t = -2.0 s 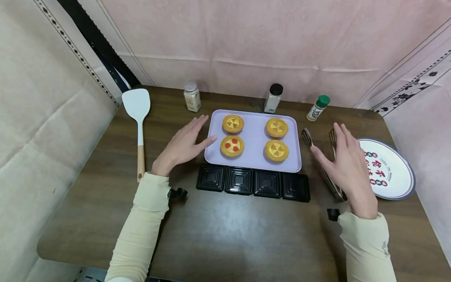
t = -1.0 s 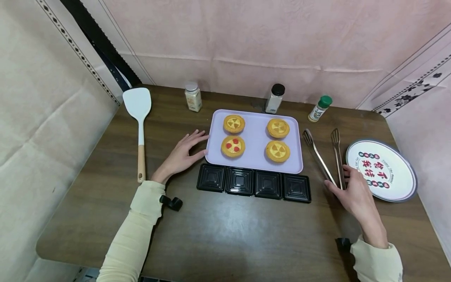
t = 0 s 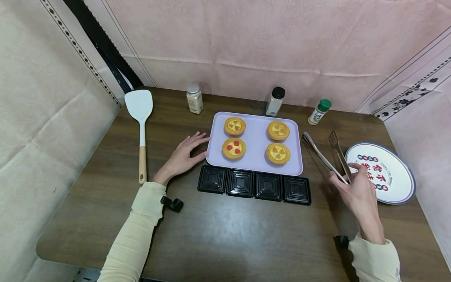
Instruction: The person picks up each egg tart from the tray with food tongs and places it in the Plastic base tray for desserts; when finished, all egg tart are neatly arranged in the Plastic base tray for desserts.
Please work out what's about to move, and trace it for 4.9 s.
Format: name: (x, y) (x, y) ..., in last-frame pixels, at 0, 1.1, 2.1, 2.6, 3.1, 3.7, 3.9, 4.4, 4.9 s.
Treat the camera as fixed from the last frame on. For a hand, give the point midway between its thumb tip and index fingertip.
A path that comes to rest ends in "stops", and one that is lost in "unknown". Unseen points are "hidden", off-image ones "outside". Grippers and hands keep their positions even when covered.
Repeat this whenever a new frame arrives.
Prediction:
metal food tongs: (333, 161) (259, 135) (259, 134) (254, 156) (248, 182) (247, 182) (251, 177) (297, 141) (300, 144)
egg tart with yellow topping: (235, 126) (235, 126) (237, 123) (220, 148) (213, 176) stops
right hand: (340, 169) (266, 143) (266, 141) (269, 163) (262, 187) (261, 186) (264, 183) (304, 151) (306, 152)

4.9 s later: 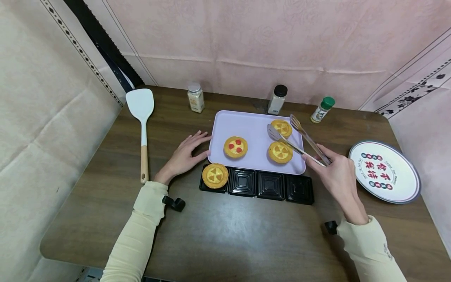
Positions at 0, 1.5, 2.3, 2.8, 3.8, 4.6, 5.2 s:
metal food tongs: (302, 143) (302, 143) (280, 182) (282, 183) (284, 179) (261, 155) (262, 155)
egg tart with yellow topping: (281, 129) (281, 128) (242, 176) (243, 178) stops
right hand: (309, 151) (309, 150) (294, 188) (294, 189) (297, 185) (271, 162) (272, 162)

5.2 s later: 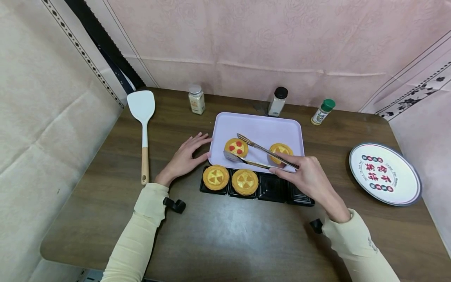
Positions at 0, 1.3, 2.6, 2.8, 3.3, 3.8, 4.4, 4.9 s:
metal food tongs: (262, 157) (313, 178) (315, 197) (322, 187) (316, 171) (316, 170) (315, 170) (320, 170)
egg tart with red topping: (236, 149) (272, 161) (272, 186) stops
right hand: (272, 164) (326, 187) (328, 202) (333, 194) (325, 179) (324, 179) (324, 179) (330, 179)

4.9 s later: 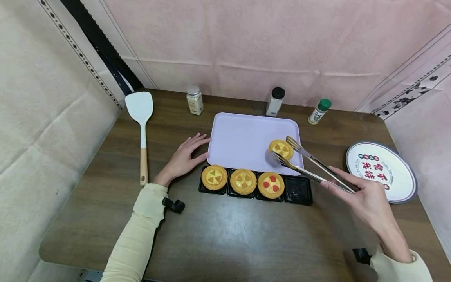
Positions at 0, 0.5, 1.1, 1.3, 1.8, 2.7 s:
metal food tongs: (317, 168) (346, 191) (347, 205) (347, 205) (370, 177) (336, 155)
egg tart with yellow topping: (280, 151) (299, 171) (300, 184) stops
right hand: (327, 178) (360, 203) (363, 214) (363, 215) (376, 188) (342, 162)

